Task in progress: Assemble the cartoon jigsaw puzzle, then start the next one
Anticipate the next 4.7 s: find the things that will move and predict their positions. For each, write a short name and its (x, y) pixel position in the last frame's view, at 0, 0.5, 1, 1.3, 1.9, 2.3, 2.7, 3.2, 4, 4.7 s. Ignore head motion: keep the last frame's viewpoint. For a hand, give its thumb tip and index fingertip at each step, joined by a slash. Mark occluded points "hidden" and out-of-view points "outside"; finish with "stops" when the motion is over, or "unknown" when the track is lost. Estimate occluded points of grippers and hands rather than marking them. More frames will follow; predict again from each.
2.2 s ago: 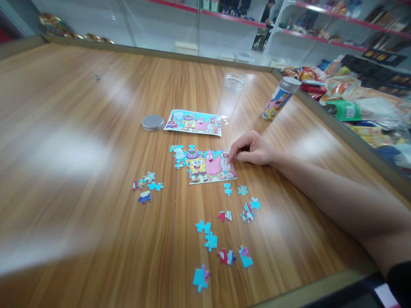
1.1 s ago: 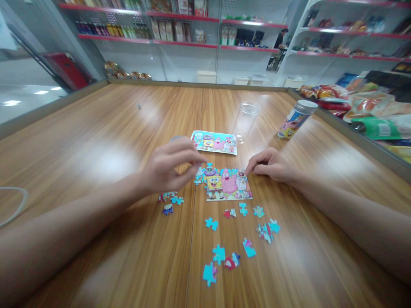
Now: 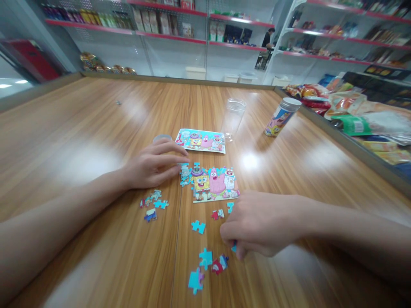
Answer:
turquoise corner puzzle piece with pink patch: (235, 247) (233, 197) (232, 161) (231, 162) (231, 160) (231, 164) stops
left hand: (178, 169)/(191, 165) (184, 189)/(202, 184) (184, 188)/(203, 183) (186, 196)/(209, 189) (188, 195)/(208, 189) (188, 196)/(208, 190) (188, 196)/(208, 190) (185, 184)/(202, 178) (179, 159)/(181, 165) (182, 166)/(186, 170)
right hand: (239, 257)/(241, 247) (237, 250)/(239, 249) (230, 156)/(233, 159) (230, 159)/(231, 161) (231, 157)/(233, 160) (230, 161)/(232, 163) (233, 154)/(234, 150) (230, 170)/(227, 167) (220, 225)/(224, 220) (205, 231)/(202, 221)

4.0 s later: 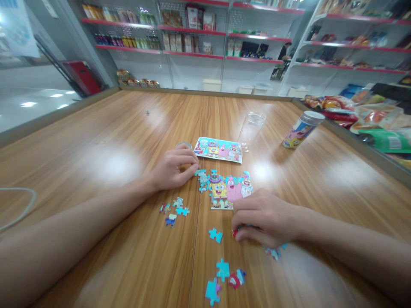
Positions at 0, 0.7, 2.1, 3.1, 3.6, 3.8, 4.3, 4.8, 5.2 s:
red puzzle piece with white and blue tip: (237, 278) (237, 278) (237, 278) (237, 278) (237, 278) (237, 278) (237, 271) (238, 265) (236, 262)
left hand: (198, 165)/(199, 171) (201, 172)/(204, 177) (176, 195)/(176, 188) (160, 202)/(158, 209) (166, 201)/(158, 196) (198, 182)/(187, 182) (244, 286)/(231, 282) (238, 262)/(230, 263) (236, 261)/(233, 255)
right hand: (237, 236)/(240, 232) (221, 241)/(217, 230) (235, 212)/(230, 215) (242, 215)/(241, 220) (260, 172)/(249, 170) (260, 179)/(249, 173) (256, 190)/(244, 192) (255, 192)/(240, 196) (255, 190)/(240, 197)

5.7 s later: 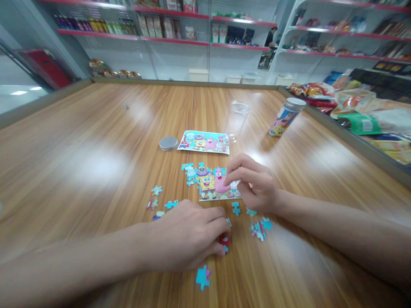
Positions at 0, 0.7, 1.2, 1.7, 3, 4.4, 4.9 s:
red puzzle piece with white and blue tip: (224, 241) (219, 186) (219, 185) (187, 165) (174, 172) hidden hidden
teal puzzle piece with red stripe: (152, 204) (152, 204) (152, 204) (152, 204) (152, 204) (166, 196) (175, 181)
left hand: (222, 247)/(221, 237) (218, 191)/(215, 191) (216, 189)/(217, 184) (192, 166)/(189, 165) (174, 176)/(173, 174) (163, 196)/(164, 194) (173, 181)/(169, 182)
right hand: (240, 179)/(227, 188) (224, 203)/(218, 191) (219, 199)/(221, 183) (226, 179)/(223, 177) (228, 179)/(226, 183) stops

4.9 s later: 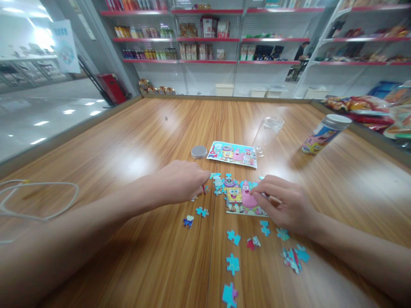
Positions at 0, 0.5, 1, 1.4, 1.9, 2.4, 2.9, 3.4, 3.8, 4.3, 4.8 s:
teal puzzle piece with red stripe: (204, 188) (208, 183) (210, 186) stops
left hand: (201, 188)/(197, 188) (206, 184)/(201, 184) (207, 188)/(202, 186) (206, 189)/(203, 187) (207, 191)/(207, 190) (208, 191)/(206, 189) (210, 191)/(209, 189) (209, 191)/(212, 192) (212, 188)/(214, 193) (205, 178)/(216, 183) (203, 171)/(209, 174)
right hand: (257, 195)/(255, 201) (257, 195)/(255, 201) (257, 196)/(256, 202) (257, 196)/(254, 201) (250, 201)/(243, 197) stops

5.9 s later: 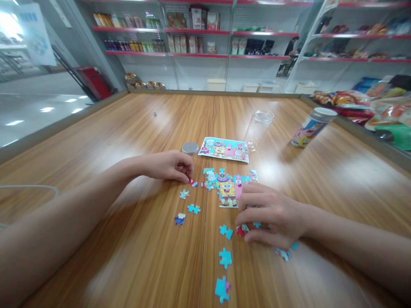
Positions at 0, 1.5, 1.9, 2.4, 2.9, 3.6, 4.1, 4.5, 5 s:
red puzzle piece with white and blue tip: (193, 182) (183, 196) stops
turquoise, red and white striped puzzle piece: (282, 253) (265, 246) (249, 230) stops
turquoise edge puzzle piece with red marking: hidden (269, 241) (214, 178) (209, 172) (211, 173) (210, 175) (207, 174) (206, 177) (206, 177)
left hand: (189, 182)/(189, 180) (187, 193)/(186, 185) (219, 183)/(219, 182) (212, 175)/(218, 169) (210, 180)/(215, 180) (199, 177)/(215, 183) (198, 176)/(209, 185) stops
right hand: (247, 239)/(243, 229) (269, 252)/(274, 244) (238, 185)/(242, 188) (239, 192)/(235, 190) stops

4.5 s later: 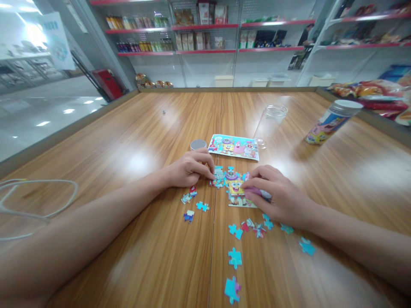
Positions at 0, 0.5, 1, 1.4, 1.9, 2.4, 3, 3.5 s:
left hand: (206, 171)/(216, 183) (204, 171)/(216, 184) (205, 170)/(215, 183) (204, 169)/(218, 179) (211, 174)/(225, 182) (210, 176)/(224, 187) (188, 203)/(177, 192) (189, 196)/(175, 195)
right hand: (250, 193)/(243, 190) (250, 193)/(243, 190) (250, 193)/(243, 190) (250, 193)/(243, 189) (250, 192)/(243, 190) (249, 199)/(246, 201) stops

